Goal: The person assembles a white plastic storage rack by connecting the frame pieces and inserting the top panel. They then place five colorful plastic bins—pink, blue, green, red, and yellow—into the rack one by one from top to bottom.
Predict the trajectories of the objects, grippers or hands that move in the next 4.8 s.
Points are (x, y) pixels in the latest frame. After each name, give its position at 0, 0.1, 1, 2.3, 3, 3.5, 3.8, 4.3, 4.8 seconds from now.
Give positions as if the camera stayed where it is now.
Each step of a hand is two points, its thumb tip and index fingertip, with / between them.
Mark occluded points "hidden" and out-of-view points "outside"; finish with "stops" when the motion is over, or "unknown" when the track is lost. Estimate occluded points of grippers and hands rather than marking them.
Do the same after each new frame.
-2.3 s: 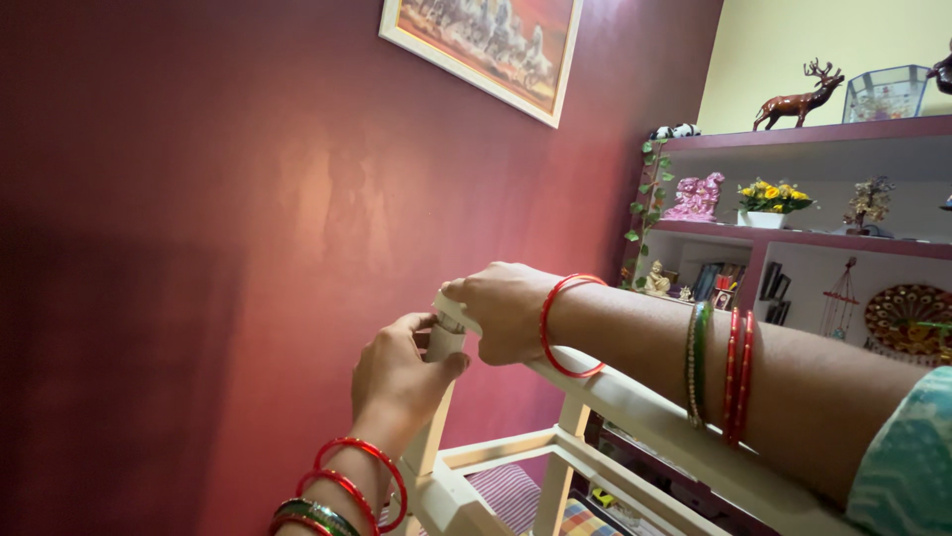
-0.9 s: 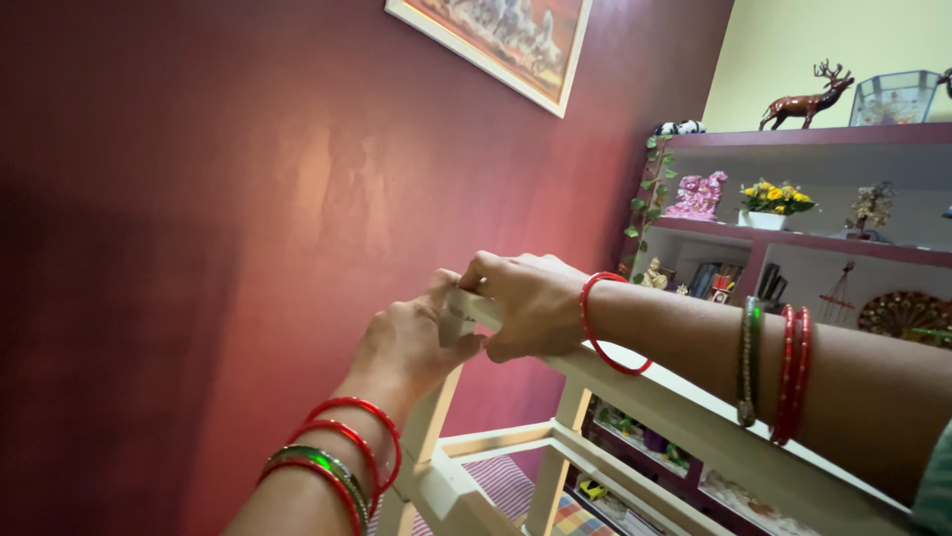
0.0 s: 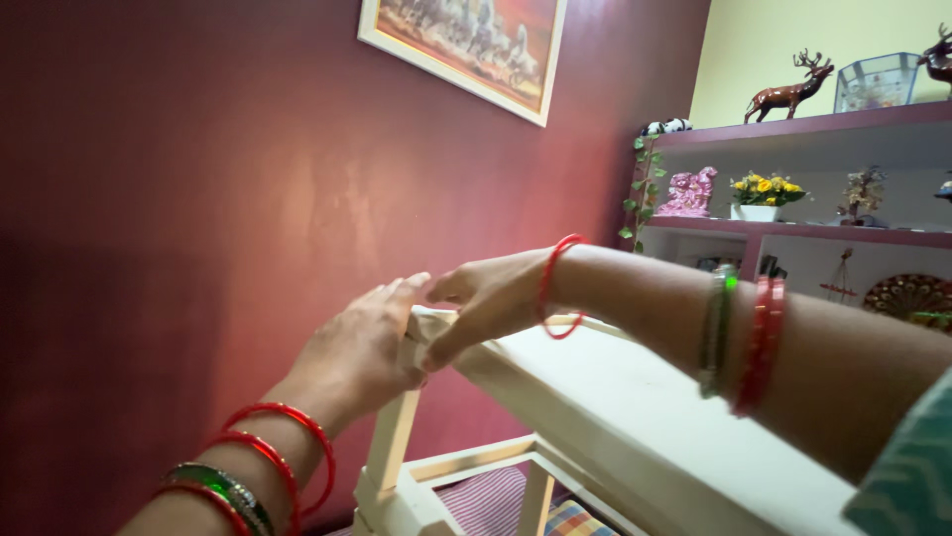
white plastic top panel: (654, 409) (646, 416) (645, 420) (679, 431) (735, 433) stops
left hand: (428, 373)/(422, 267) (417, 370)/(424, 276) (404, 308)/(432, 251) (639, 427)/(576, 439) outside outside outside outside outside
right hand: (434, 371)/(425, 316) (452, 370)/(465, 316) (518, 356)/(515, 315) (701, 428)/(700, 438) outside outside outside outside outside

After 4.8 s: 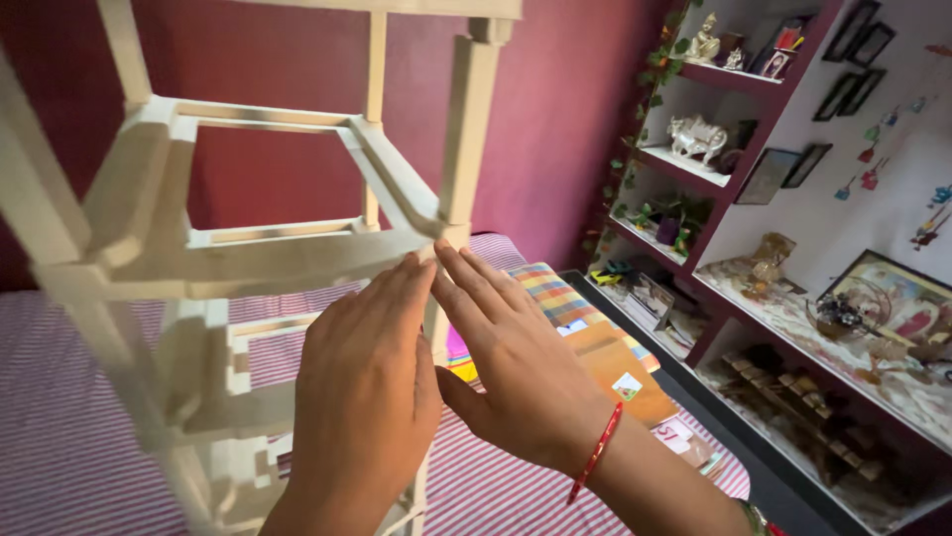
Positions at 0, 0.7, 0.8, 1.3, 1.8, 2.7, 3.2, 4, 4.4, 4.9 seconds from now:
pink plastic bin: (455, 342) (455, 342) (455, 342) (455, 342) (455, 342) (455, 342) (455, 342) (432, 302) (455, 321) (506, 350)
blue plastic bin: hidden hidden hidden hidden hidden hidden hidden hidden (444, 389) (468, 400)
nested green, red and yellow bins: (464, 371) (464, 371) (464, 371) (464, 371) (464, 371) (464, 371) (464, 371) (484, 340) (454, 388) (536, 425)
left hand: (419, 334)/(420, 255) (599, 324)/(583, 274) (581, 320)/(560, 269) (526, 282)/(516, 258) (486, 288)/(472, 274) (446, 342)/(431, 339) (441, 377)/(426, 379) (455, 385)/(448, 399) (462, 390)/(476, 392) (489, 396)/(499, 409)
right hand: (439, 376)/(430, 259) (625, 355)/(616, 273) (612, 347)/(605, 270) (543, 305)/(533, 243) (505, 288)/(490, 247) (463, 331)/(447, 312) (448, 360)/(431, 346) (457, 364)/(448, 364) (473, 384)/(472, 380) (501, 396)/(492, 390)

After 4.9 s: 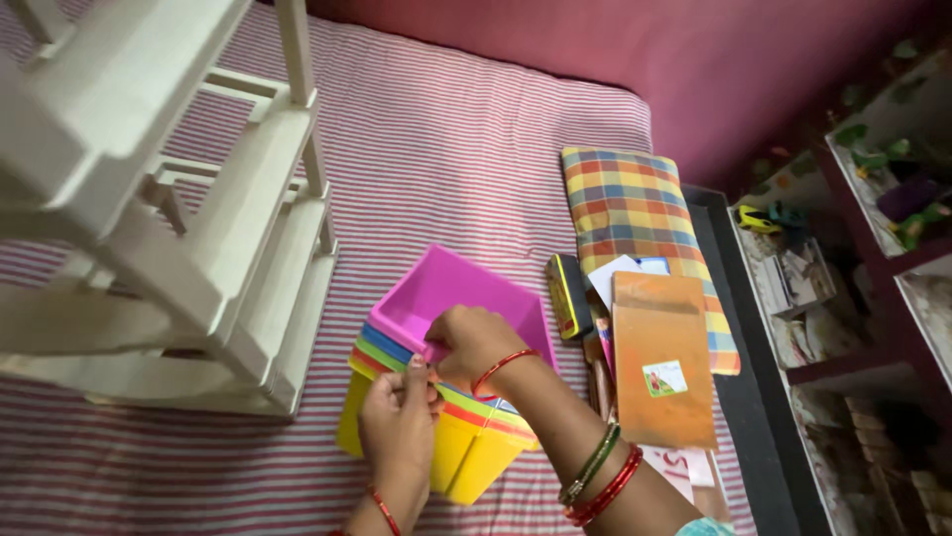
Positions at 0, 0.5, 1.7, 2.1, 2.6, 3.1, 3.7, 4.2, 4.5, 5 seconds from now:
pink plastic bin: (469, 310) (476, 404) (495, 374) (528, 373) (534, 406) (523, 408) (539, 418) (548, 399) (554, 357) (552, 352)
blue plastic bin: (387, 345) (460, 454) (472, 409) (535, 410) (506, 457) (478, 449) (476, 438) (460, 437) (469, 405) (448, 436)
nested green, red and yellow bins: (446, 439) (388, 502) (430, 444) (471, 439) (442, 463) (418, 463) (413, 453) (405, 453) (424, 420) (465, 498)
left hand: (419, 355)/(429, 376) (435, 393)/(429, 395) (449, 391)/(446, 354) (523, 391)/(507, 349) (508, 390)/(446, 422) (473, 382)/(433, 419) (505, 387)/(420, 401) (473, 397)/(433, 400) (476, 381)/(443, 375) (454, 438)/(433, 441)
right hand: (431, 366)/(431, 347) (435, 400)/(459, 383) (474, 386)/(483, 385) (532, 382)/(528, 386) (513, 421)/(519, 433) (492, 423)/(508, 417) (528, 416)/(534, 418) (565, 412)/(583, 368) (584, 389)/(601, 347) (591, 428)/(572, 383)

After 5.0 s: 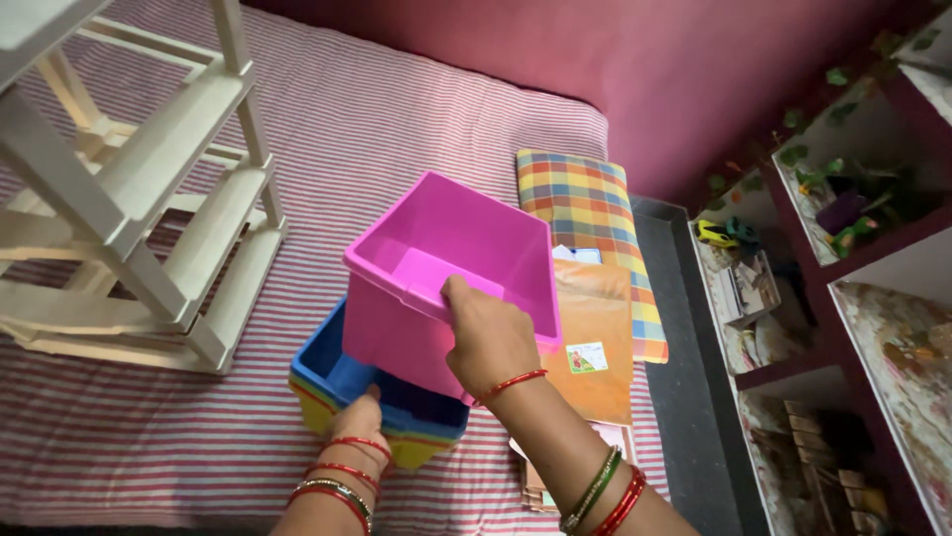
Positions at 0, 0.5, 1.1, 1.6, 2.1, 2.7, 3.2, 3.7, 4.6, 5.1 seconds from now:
pink plastic bin: (451, 286) (397, 327) (327, 420) outside hidden hidden hidden hidden hidden hidden
blue plastic bin: (372, 384) (369, 451) stops
nested green, red and yellow bins: (379, 439) (321, 514) outside stops
left hand: (374, 382)/(357, 389) (262, 346)/(307, 346) (203, 331)/(179, 325) unknown
right hand: (467, 340)/(451, 299) (419, 348)/(401, 308) (356, 402)/(331, 352) outside unknown

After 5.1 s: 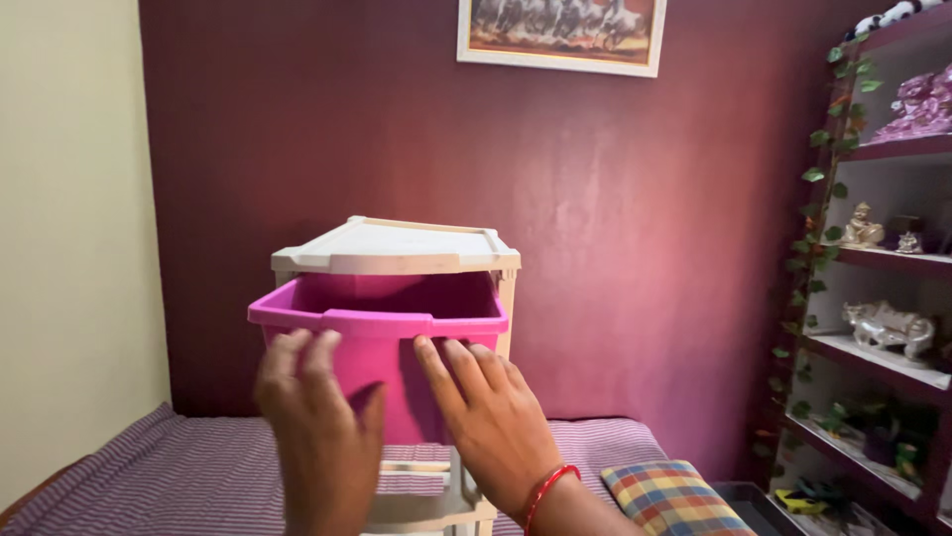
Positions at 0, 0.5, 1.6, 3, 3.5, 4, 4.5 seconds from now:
pink plastic bin: (384, 350) (398, 331) (404, 330) (438, 378) stops
left hand: (390, 389)/(325, 333) (430, 425)/(400, 349) (425, 441)/(404, 369) outside outside outside outside
right hand: (459, 412)/(427, 338) (470, 437)/(440, 374) (456, 460)/(444, 388) outside outside outside outside

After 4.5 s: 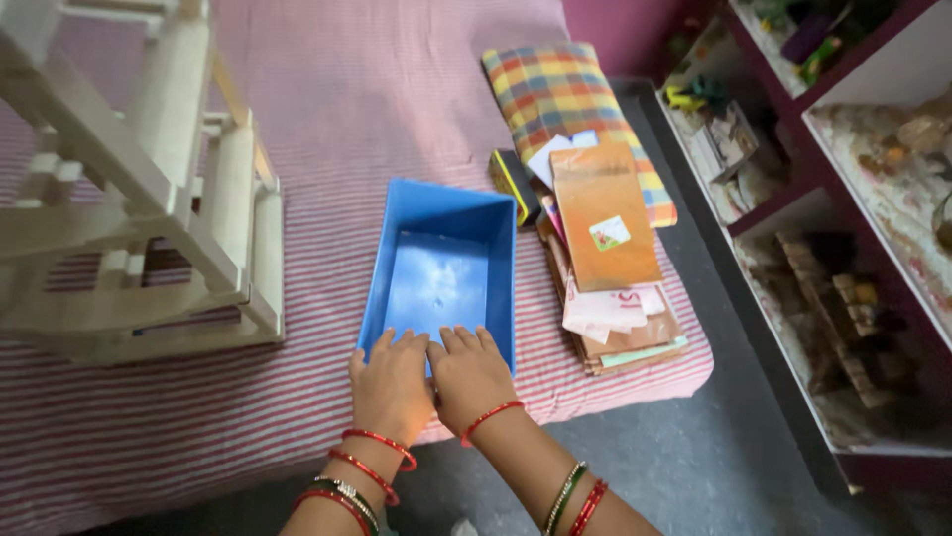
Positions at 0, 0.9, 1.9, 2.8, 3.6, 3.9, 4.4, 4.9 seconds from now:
blue plastic bin: (442, 271) (450, 268) (453, 264) (459, 248) (453, 384) (407, 456) outside hidden
left hand: (426, 380)/(424, 336) (440, 386)/(441, 368) (434, 350)/(441, 319) (447, 306)/(448, 276) (443, 453)/(427, 345) outside/(337, 462) unknown
right hand: (437, 386)/(435, 343) (458, 390)/(453, 380) (471, 375)/(459, 364) (469, 314)/(468, 284) (493, 399)/(481, 327) (434, 530)/(396, 425) unknown

